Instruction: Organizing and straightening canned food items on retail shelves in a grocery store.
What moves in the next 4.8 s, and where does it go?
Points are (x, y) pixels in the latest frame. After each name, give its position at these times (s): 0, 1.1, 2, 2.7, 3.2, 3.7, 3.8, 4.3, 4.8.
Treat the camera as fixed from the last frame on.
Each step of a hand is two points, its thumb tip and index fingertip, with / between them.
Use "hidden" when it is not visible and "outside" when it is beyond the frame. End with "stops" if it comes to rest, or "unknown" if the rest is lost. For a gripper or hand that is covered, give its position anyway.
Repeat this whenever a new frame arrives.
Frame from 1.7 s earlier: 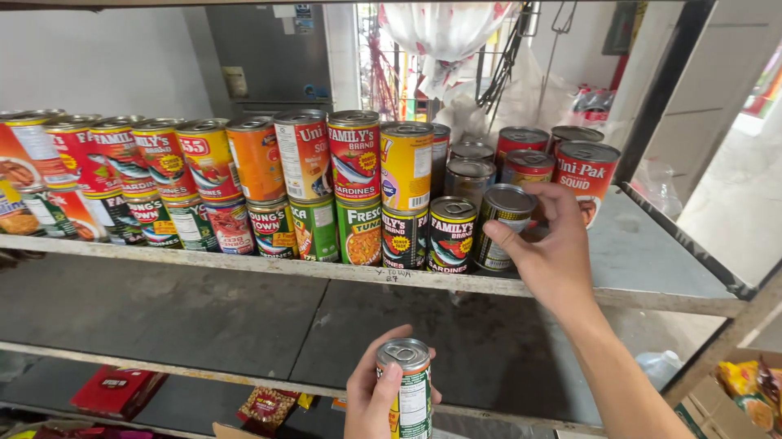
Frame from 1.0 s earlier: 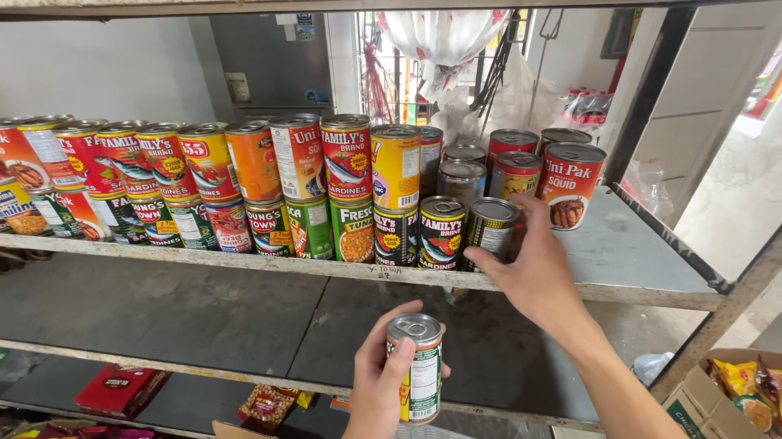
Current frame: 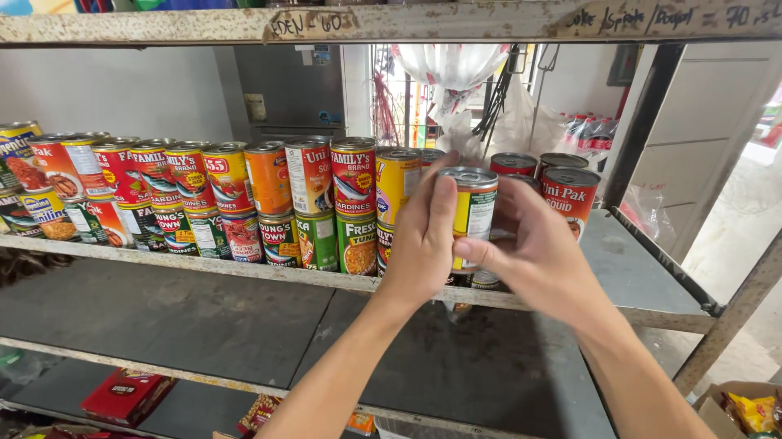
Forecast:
green and yellow Young's Town sardine can: (468, 218) (461, 196) (472, 191) hidden hidden hidden hidden hidden hidden
left hand: (449, 181)/(455, 158) (438, 252)/(439, 214) (346, 373)/(342, 337) outside outside unknown
right hand: (460, 245)/(470, 185) (454, 218)/(490, 161) (430, 381)/(427, 367) outside outside outside outside outside outside

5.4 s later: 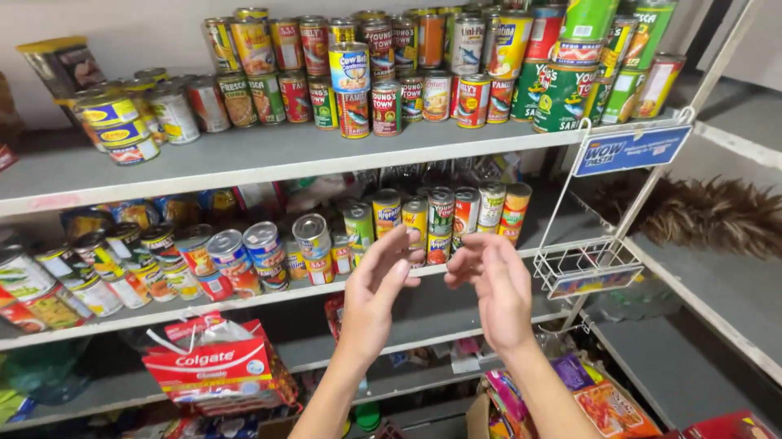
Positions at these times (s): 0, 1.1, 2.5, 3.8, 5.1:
left hand: (405, 265)/(403, 229) (421, 111)/(415, 90) (419, 120)/(423, 83) (415, 112)/(416, 73) (427, 118)/(413, 89)
right hand: (494, 248)/(467, 240) (435, 111)/(440, 107) (431, 136)/(436, 89) (427, 133)/(433, 80) (438, 119)/(443, 88)

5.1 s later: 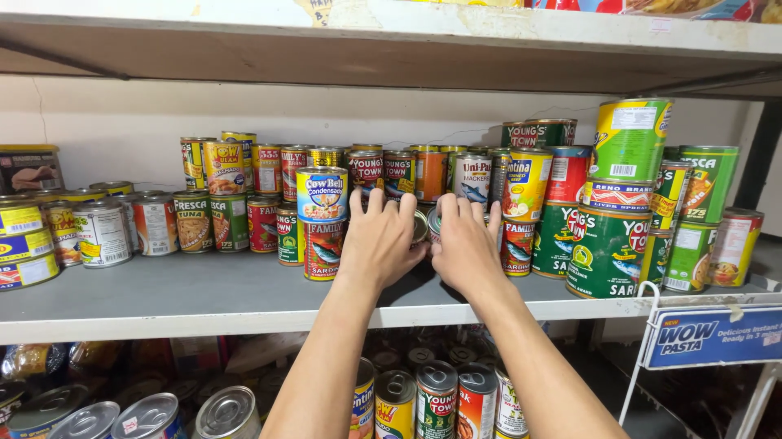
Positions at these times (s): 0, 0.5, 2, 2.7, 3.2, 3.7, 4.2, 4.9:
green and yellow Young's Town sardine can: (413, 227) (406, 204) (427, 345) hidden hidden hidden hidden hidden
white Century Tuna can: (436, 223) (442, 205) (628, 352) hidden hidden hidden hidden hidden
left hand: (423, 246)/(405, 210) (425, 221)/(401, 185) (421, 288)/(425, 290) unknown
right hand: (437, 248)/(444, 211) (443, 229)/(444, 170) (591, 346)/(706, 268) unknown

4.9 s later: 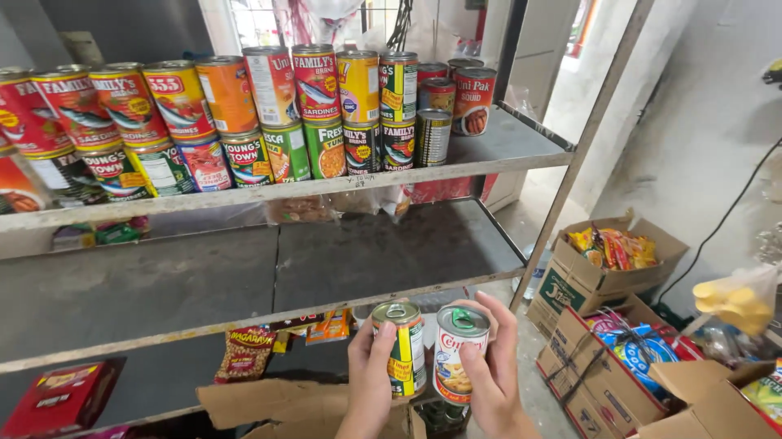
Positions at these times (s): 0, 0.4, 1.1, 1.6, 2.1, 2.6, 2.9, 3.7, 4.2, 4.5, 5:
green and yellow Young's Town sardine can: (400, 349) (397, 331) (429, 246) (439, 223) (449, 213) (451, 211) (463, 181) (503, 122) (488, 126) (481, 128) (480, 128)
white Century Tuna can: (461, 354) (449, 329) (512, 111) (497, 67) (483, 60) (485, 62) (506, 58) stops
left hand: (389, 323)/(406, 312) (389, 305)/(407, 291) (419, 229)/(429, 227) (427, 207)/(434, 206) (436, 197)/(443, 196) (438, 195)/(445, 194) (455, 166)/(456, 163) (504, 119)/(479, 96) (497, 147)/(475, 118) stops
right hand: (467, 344)/(481, 296) (459, 327)/(477, 281) (501, 128)/(520, 88) (482, 66)/(492, 39) (464, 57)/(469, 31) (462, 83)/(473, 49) (505, 107)/(521, 88) (498, 151)/(501, 110) (481, 144)/(493, 102) (474, 149)/(485, 104) (479, 149)/(483, 107)

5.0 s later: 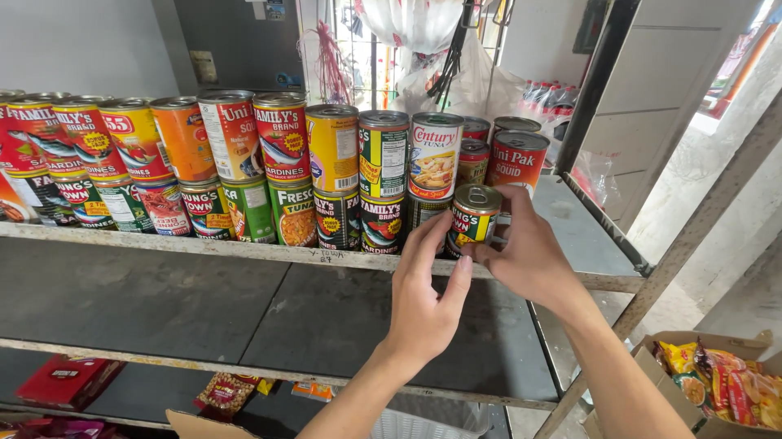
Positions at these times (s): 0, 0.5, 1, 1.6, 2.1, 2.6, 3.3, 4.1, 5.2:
left hand: (467, 258)/(448, 213) (469, 262)/(450, 217) (439, 288)/(420, 245) outside unknown
right hand: (471, 248)/(493, 192) (471, 254)/(487, 187) (506, 251)/(554, 227) (319, 389)/(279, 384) outside unknown

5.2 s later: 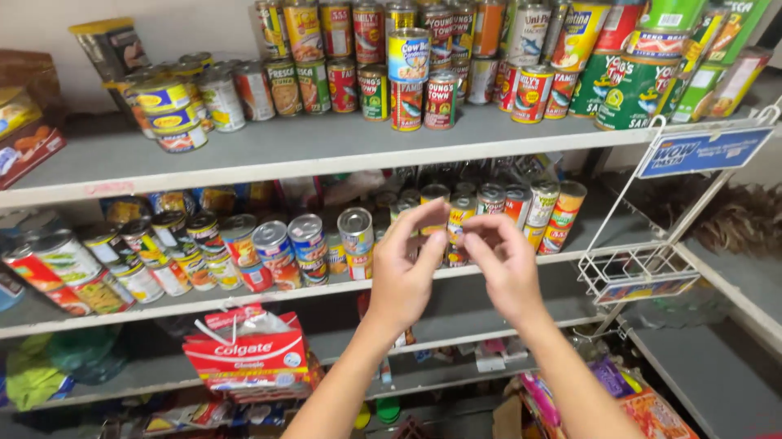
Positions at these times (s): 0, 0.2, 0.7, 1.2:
left hand: (443, 233)/(441, 201) (461, 170)/(457, 140) (461, 114)/(458, 84) (461, 109)/(452, 74)
right hand: (471, 238)/(469, 225) (481, 180)/(481, 170) (483, 109)/(487, 106) (515, 99)/(529, 73)

